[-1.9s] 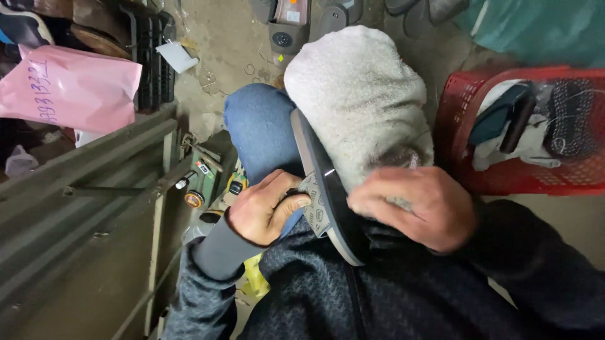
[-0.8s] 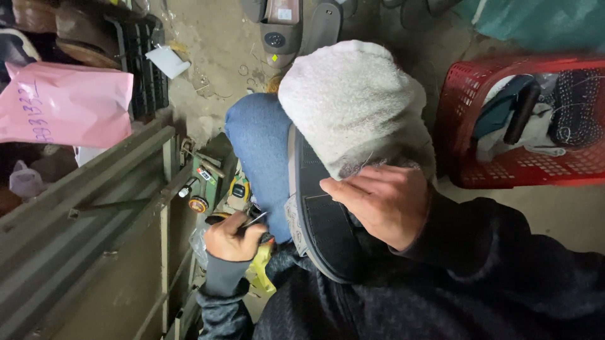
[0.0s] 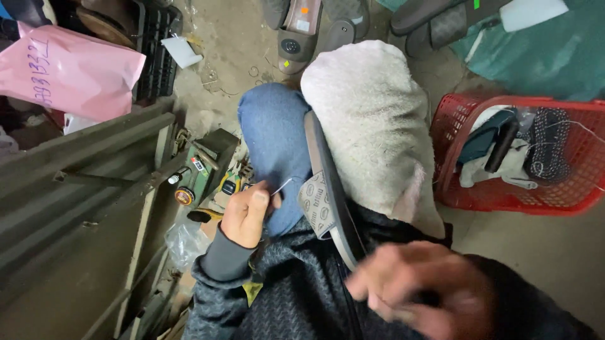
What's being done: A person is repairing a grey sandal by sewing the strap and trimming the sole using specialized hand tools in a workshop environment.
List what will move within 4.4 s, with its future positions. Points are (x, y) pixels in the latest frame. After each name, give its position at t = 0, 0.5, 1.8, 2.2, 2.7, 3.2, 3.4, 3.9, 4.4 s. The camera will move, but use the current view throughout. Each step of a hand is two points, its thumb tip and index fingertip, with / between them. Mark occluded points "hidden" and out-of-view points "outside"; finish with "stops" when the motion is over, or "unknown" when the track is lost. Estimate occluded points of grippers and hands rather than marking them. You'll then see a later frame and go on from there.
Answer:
grey slide sandal with patterned strap: (328, 192) (385, 173) (386, 160) (388, 165) (387, 166) (384, 164) (390, 165) stops
sewing awl with metal needle: (272, 193) (322, 177) (363, 173) (361, 167) (372, 161) (356, 168) (373, 156) (363, 185) (361, 166)
left hand: (263, 193)/(279, 212) (320, 185)/(308, 195) (357, 171)/(360, 181) (382, 160)/(402, 135) (362, 168)/(363, 164) (348, 166)/(351, 136) (377, 163)/(386, 112) (362, 158)/(359, 154) (370, 159)/(381, 122)
right hand: (381, 309)/(380, 288) (429, 190)/(426, 164) (441, 151)/(432, 140) (444, 158)/(431, 138) (453, 159)/(446, 139) (452, 159)/(436, 141) (454, 159)/(436, 141) (455, 161)/(437, 149) (456, 163)/(437, 148)

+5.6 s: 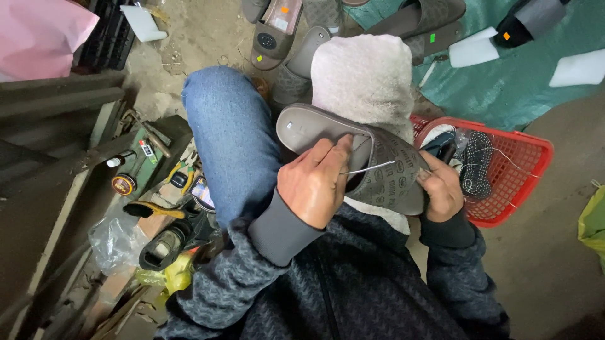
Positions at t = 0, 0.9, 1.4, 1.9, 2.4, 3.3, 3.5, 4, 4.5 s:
grey slide sandal with patterned strap: (354, 159) (357, 159) (326, 168) (314, 174) (314, 174) (359, 159) stops
sewing awl with metal needle: (350, 172) (348, 161) (210, 224) (204, 236) (190, 220) (340, 162) (347, 155) (353, 155) (352, 156)
left hand: (345, 158)/(349, 144) (349, 146)/(344, 153) (239, 222)/(240, 232) (230, 228)/(205, 246) (212, 213)/(204, 219) (337, 183)/(354, 159) (345, 177)/(361, 153) (355, 178)/(368, 151) (358, 175)/(370, 151)
right hand: (418, 171)/(403, 165) (413, 170)/(402, 177) (346, 215)/(350, 192) (378, 182)/(393, 204) (402, 215)/(411, 190) (431, 153)/(412, 143) (429, 153)/(413, 138) (431, 152)/(418, 145) (431, 152)/(413, 142)

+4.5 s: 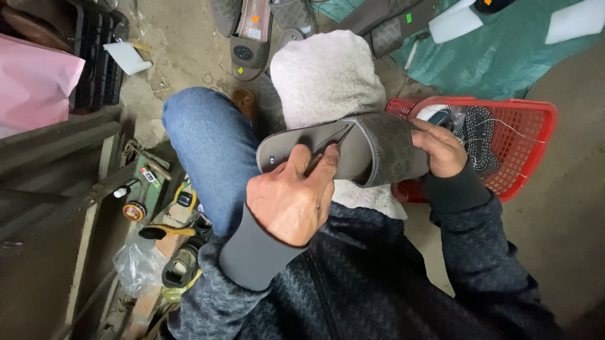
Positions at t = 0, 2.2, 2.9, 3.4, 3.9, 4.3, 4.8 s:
grey slide sandal with patterned strap: (343, 151) (284, 201) (287, 176) (289, 170) (290, 162) (286, 170) (284, 169)
sewing awl with metal needle: (319, 156) (248, 194) (256, 187) (258, 181) (243, 179) (242, 176) (196, 194)
left hand: (328, 174)/(335, 148) (248, 196)/(260, 185) (271, 192)/(260, 187) (276, 190)/(262, 181) (279, 187)/(231, 188) (278, 184)/(232, 179) (214, 192)/(189, 201)
right hand: (414, 136)/(396, 128) (404, 130)/(422, 124) (356, 207)/(348, 215) (320, 172)/(305, 147) (303, 175)/(288, 145) (301, 162)/(287, 161) (305, 153)/(283, 159)

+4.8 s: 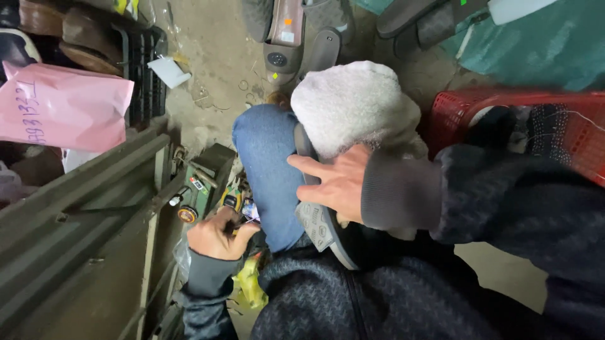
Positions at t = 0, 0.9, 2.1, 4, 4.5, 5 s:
grey slide sandal with patterned strap: (323, 203) (310, 215) (325, 206) hidden hidden (356, 216)
sewing awl with metal needle: (241, 225) (245, 233) (248, 222) (318, 199) (316, 218) (305, 221)
left hand: (257, 224)/(235, 230) (268, 231)/(241, 236) (267, 208)/(267, 210) (326, 200)/(317, 205) (322, 215)/(319, 207) (320, 220)/(322, 216)
right hand: (345, 188)/(322, 196) (283, 212)/(273, 199) (324, 265)/(365, 243) unknown

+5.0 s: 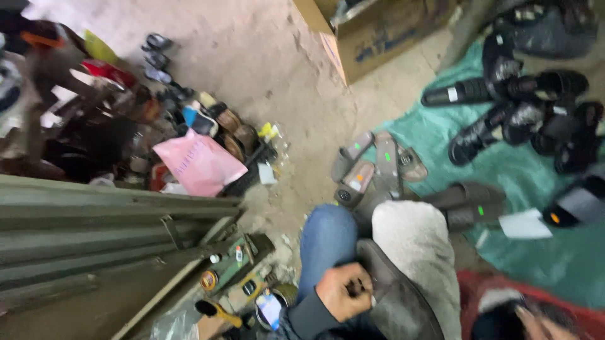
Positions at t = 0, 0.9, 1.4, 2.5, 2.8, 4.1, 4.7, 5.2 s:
grey slide sandal with patterned strap: (399, 295) (399, 295) (399, 295) (424, 291) (429, 293) (426, 288) (421, 297) (419, 288)
sewing awl with metal needle: (356, 286) (328, 274) (348, 303) (402, 273) (410, 268) (397, 274) (366, 278) (378, 273)
left hand: (368, 291)/(371, 286) (347, 276)/(350, 284) (361, 296)/(368, 301) (389, 281)/(404, 270) (403, 274)/(421, 268) (403, 274)/(411, 270) (371, 284)/(380, 276) (385, 281)/(389, 274)

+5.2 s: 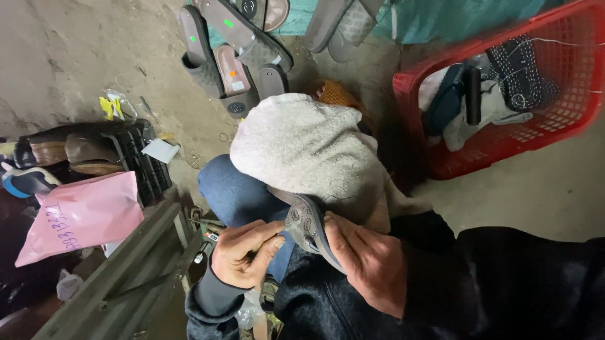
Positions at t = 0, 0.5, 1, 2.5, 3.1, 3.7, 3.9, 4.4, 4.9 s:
grey slide sandal with patterned strap: (312, 225) (299, 257) (289, 252) (297, 226) (290, 227) (295, 226) (291, 228) (297, 227) (297, 227)
sewing awl with metal needle: (269, 238) (258, 261) (255, 286) (273, 245) (259, 251) (251, 250) (238, 257) (233, 262) (221, 271)
left hand: (281, 241)/(283, 225) (266, 267)/(272, 254) (265, 286)/(270, 268) (285, 254)/(274, 244) (285, 252)/(254, 254) (284, 258)/(249, 249) (257, 258)/(237, 250) (243, 268)/(233, 257) (231, 282)/(228, 260)
right hand: (334, 232)/(324, 219) outside/(302, 284) (319, 252)/(292, 232) (324, 232)/(306, 219) (303, 239)/(270, 231) (294, 237)/(264, 235) (300, 238)/(265, 239) (299, 241)/(281, 219) (246, 238)/(252, 234)

